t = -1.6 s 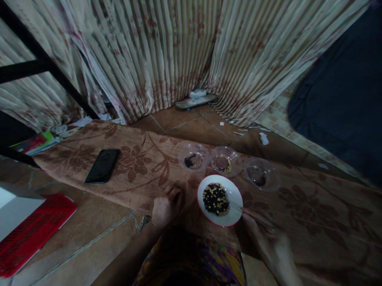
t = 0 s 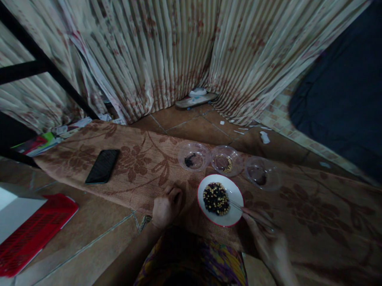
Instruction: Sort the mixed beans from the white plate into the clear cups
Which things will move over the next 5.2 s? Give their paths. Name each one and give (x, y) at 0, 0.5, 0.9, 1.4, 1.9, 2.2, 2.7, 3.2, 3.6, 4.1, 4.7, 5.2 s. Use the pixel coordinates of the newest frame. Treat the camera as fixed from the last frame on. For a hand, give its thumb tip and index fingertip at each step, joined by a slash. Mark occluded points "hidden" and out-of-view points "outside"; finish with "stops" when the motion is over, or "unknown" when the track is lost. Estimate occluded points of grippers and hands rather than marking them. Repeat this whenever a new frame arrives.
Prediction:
pair of metal chopsticks: (251, 217) (250, 217) (250, 217) (252, 218) (252, 218) (257, 217) (251, 216) (252, 217) (251, 217) (256, 218) (294, 195) (258, 219)
right hand: (244, 215)/(240, 213) (243, 217)/(240, 214) (244, 218)/(240, 213) (245, 220)/(241, 215) (246, 220)/(242, 215) (250, 219)/(247, 213) (243, 216)/(240, 212) (245, 217)/(241, 213) (244, 217)/(241, 212) (251, 219)/(246, 214) (289, 193)/(288, 191) (251, 218)/(249, 213)

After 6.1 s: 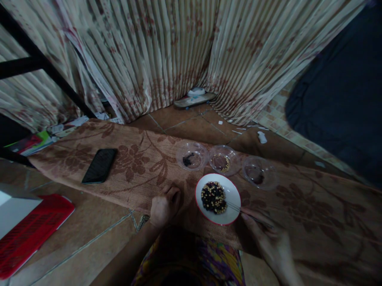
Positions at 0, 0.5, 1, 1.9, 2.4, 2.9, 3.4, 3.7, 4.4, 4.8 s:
pair of metal chopsticks: (248, 216) (248, 216) (265, 209) (286, 203) (259, 209) (253, 214) (245, 208) (243, 209) (245, 209) (249, 210)
right hand: (245, 216)/(241, 212) (244, 215)/(240, 212) (263, 209)/(262, 206) (279, 194)/(278, 203) (255, 208)/(255, 204) (244, 213)/(243, 212) (238, 207)/(238, 207) (238, 207)/(237, 207) (239, 208)/(238, 208) (243, 209)/(242, 209)

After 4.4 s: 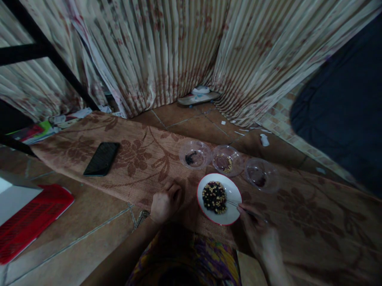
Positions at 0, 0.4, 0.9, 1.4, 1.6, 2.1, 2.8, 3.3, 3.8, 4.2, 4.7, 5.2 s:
pair of metal chopsticks: (246, 211) (250, 211) (295, 190) (253, 210) (250, 211) (247, 211) (247, 210) (246, 210) (258, 179) (261, 188) (251, 212) (247, 211)
right hand: (241, 209)/(238, 209) (244, 210)/(243, 210) (289, 186)/(286, 192) (248, 210)/(246, 208) (245, 211)/(241, 210) (242, 209)/(239, 209) (242, 209)/(239, 208) (241, 209)/(239, 209) (253, 179)/(250, 179) (255, 187)/(253, 186) (245, 210)/(243, 210) (242, 210)/(240, 211)

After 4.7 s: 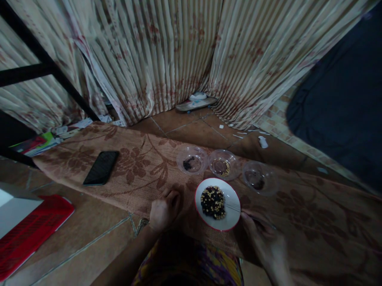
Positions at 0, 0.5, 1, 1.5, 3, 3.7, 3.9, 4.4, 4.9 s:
pair of metal chopsticks: (249, 216) (245, 215) (245, 215) (254, 217) (247, 217) (255, 210) (255, 185) (252, 199) (250, 220)
right hand: (243, 214)/(241, 215) (240, 215)/(239, 216) (239, 214)/(239, 215) (247, 213)/(246, 215) (241, 215)/(240, 215) (248, 210)/(247, 209) (252, 185)/(250, 186) (245, 197)/(245, 196) (244, 218)/(244, 217)

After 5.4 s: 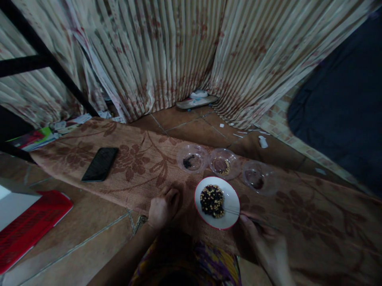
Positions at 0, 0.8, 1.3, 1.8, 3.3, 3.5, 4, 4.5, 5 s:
pair of metal chopsticks: (248, 219) (244, 217) (244, 216) (243, 217) (238, 188) (221, 166) (252, 206) (247, 214) (245, 216)
right hand: (242, 216)/(240, 216) (239, 215)/(238, 214) (238, 215)/(237, 215) (237, 215)/(236, 215) (232, 185)/(230, 185) (218, 167)/(216, 167) (247, 205)/(246, 200) (241, 213)/(236, 213) (242, 214)/(235, 212)

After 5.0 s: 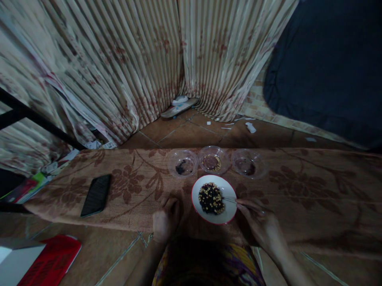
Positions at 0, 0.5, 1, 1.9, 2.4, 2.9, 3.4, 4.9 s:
pair of metal chopsticks: (243, 205) (273, 181) (257, 192) (242, 203) (242, 203) (242, 204) (278, 173) (243, 206)
right hand: (238, 204)/(234, 204) (264, 180)/(259, 180) (252, 191)/(249, 189) (237, 202)/(233, 203) (237, 202)/(233, 202) (238, 203)/(233, 203) (271, 173)/(268, 174) (238, 206)/(237, 206)

